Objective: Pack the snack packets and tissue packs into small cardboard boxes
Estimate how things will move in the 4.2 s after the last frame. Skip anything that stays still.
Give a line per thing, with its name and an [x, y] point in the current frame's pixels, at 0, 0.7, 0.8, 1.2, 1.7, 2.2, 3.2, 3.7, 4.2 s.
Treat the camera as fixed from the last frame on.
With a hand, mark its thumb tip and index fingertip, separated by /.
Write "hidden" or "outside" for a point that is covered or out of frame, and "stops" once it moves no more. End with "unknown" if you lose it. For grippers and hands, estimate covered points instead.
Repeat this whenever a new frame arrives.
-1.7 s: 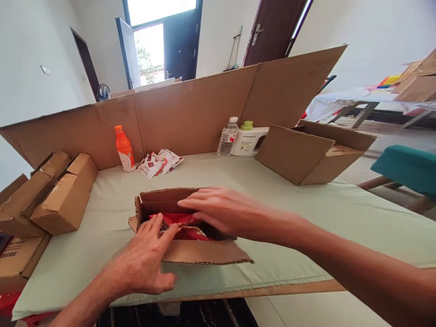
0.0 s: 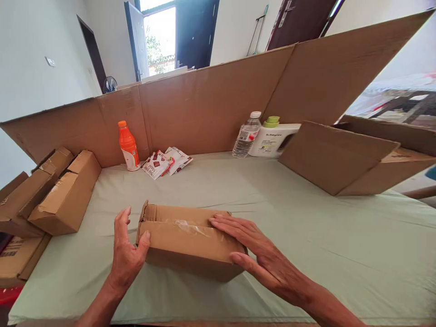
small taped cardboard box: [191, 241] [195, 253] [195, 255] [196, 258] [198, 256] [195, 249] [170, 234] [114, 205] [103, 173]
left hand: [141, 230]/[131, 208] [140, 224]/[143, 212] [139, 230]/[143, 218] [137, 274]/[140, 269] [150, 245]/[150, 237] [150, 234]/[160, 220] [170, 287]/[155, 251] [116, 229]/[110, 217] [103, 187]/[93, 174]
right hand: [228, 253]/[210, 224] [247, 264]/[220, 252] [253, 268]/[219, 255] [222, 223]/[208, 209] [246, 241]/[212, 223] [236, 273]/[212, 236] [207, 255]/[207, 223] [131, 237]/[135, 206] [112, 193]/[115, 186]

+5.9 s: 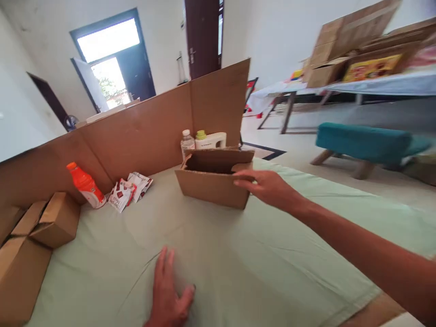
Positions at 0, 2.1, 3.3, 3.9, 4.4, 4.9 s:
open cardboard box with notched flaps: [215, 179] [132, 268] [120, 299] [132, 288] [130, 293] [134, 300]
pink and red snack packet: [131, 193] hidden hidden [120, 258] [119, 303] [127, 315]
white Super Meal packet: [120, 196] hidden [174, 297] stops
left hand: [184, 286]/[172, 254] [110, 304]/[104, 256] outside/[75, 281] outside/[99, 326] outside outside

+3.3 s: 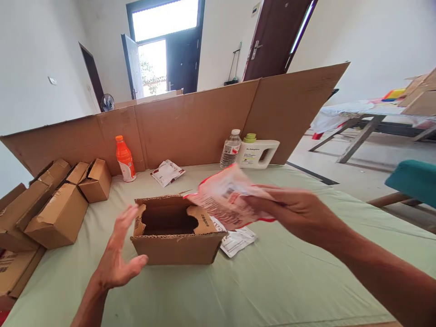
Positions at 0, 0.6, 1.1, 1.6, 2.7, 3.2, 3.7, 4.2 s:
open cardboard box with notched flaps: [177, 233] [178, 233] [177, 235] [182, 240] [180, 239] [178, 243] [169, 240] [164, 242]
pink and red snack packet: hidden [183, 204] [161, 241] [176, 247] [187, 254] [182, 251] [167, 243] [153, 237]
white Super Meal packet: [235, 239] [235, 239] [235, 239] [235, 239] [231, 233] [241, 206] [177, 207] [181, 219]
left hand: [147, 255]/[138, 213] [133, 256]/[146, 250] [137, 254]/[147, 252] [164, 274]/[165, 260] [164, 254]/[168, 254] [165, 247]/[164, 249] [163, 229]/[160, 221] [167, 228]/[163, 226]

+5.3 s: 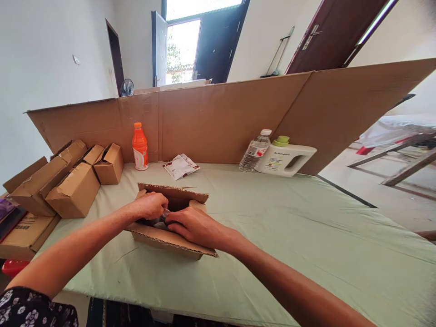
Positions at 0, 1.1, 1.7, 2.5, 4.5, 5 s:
white Super Meal packet: [163, 218] [170, 226] [172, 230] [178, 238] hidden [158, 227]
white Super Meal packet: [181, 166] [181, 166] [181, 166] [181, 166] [179, 169] [233, 201]
left hand: [170, 216]/[166, 210] [166, 225]/[163, 217] [160, 229]/[164, 232] [169, 234]/[169, 239] unknown
right hand: [171, 225]/[172, 233] [185, 229]/[173, 228] [183, 229]/[173, 231] [184, 230]/[178, 234] [184, 167]/[187, 168] [236, 191]/[247, 197]

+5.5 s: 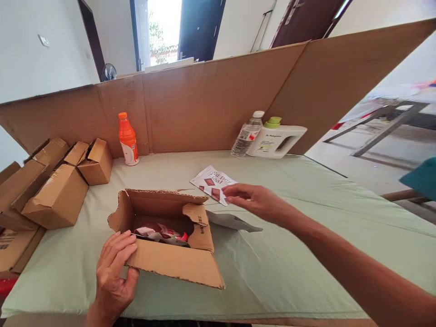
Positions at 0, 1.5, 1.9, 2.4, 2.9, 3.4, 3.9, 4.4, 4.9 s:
white Super Meal packet: [233, 221] [161, 224] [157, 224] stops
white Super Meal packet: [213, 183] [213, 183] [213, 183] [215, 185] [255, 152] [143, 216] [150, 218] [150, 218] [149, 222]
right hand: [223, 196]/[224, 196] [168, 223]/[154, 227] [230, 178]/[224, 173] [219, 189]/[221, 184] [254, 171]/[254, 171] [176, 207]/[165, 212] [180, 213]/[177, 218] [170, 220]/[173, 220] [173, 222]/[171, 224]

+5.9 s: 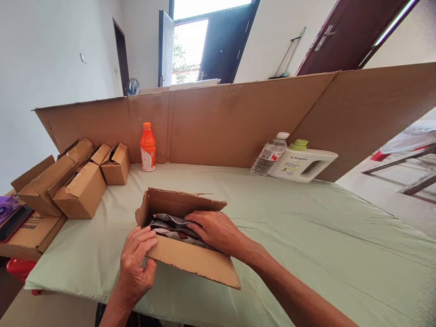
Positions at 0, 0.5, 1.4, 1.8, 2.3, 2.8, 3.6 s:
right hand: [189, 222]/[186, 225] [190, 222]/[184, 226] [190, 221]/[183, 224] [190, 219]/[184, 220] [190, 223]/[182, 223] [190, 227]/[181, 226] [215, 216]/[206, 217]

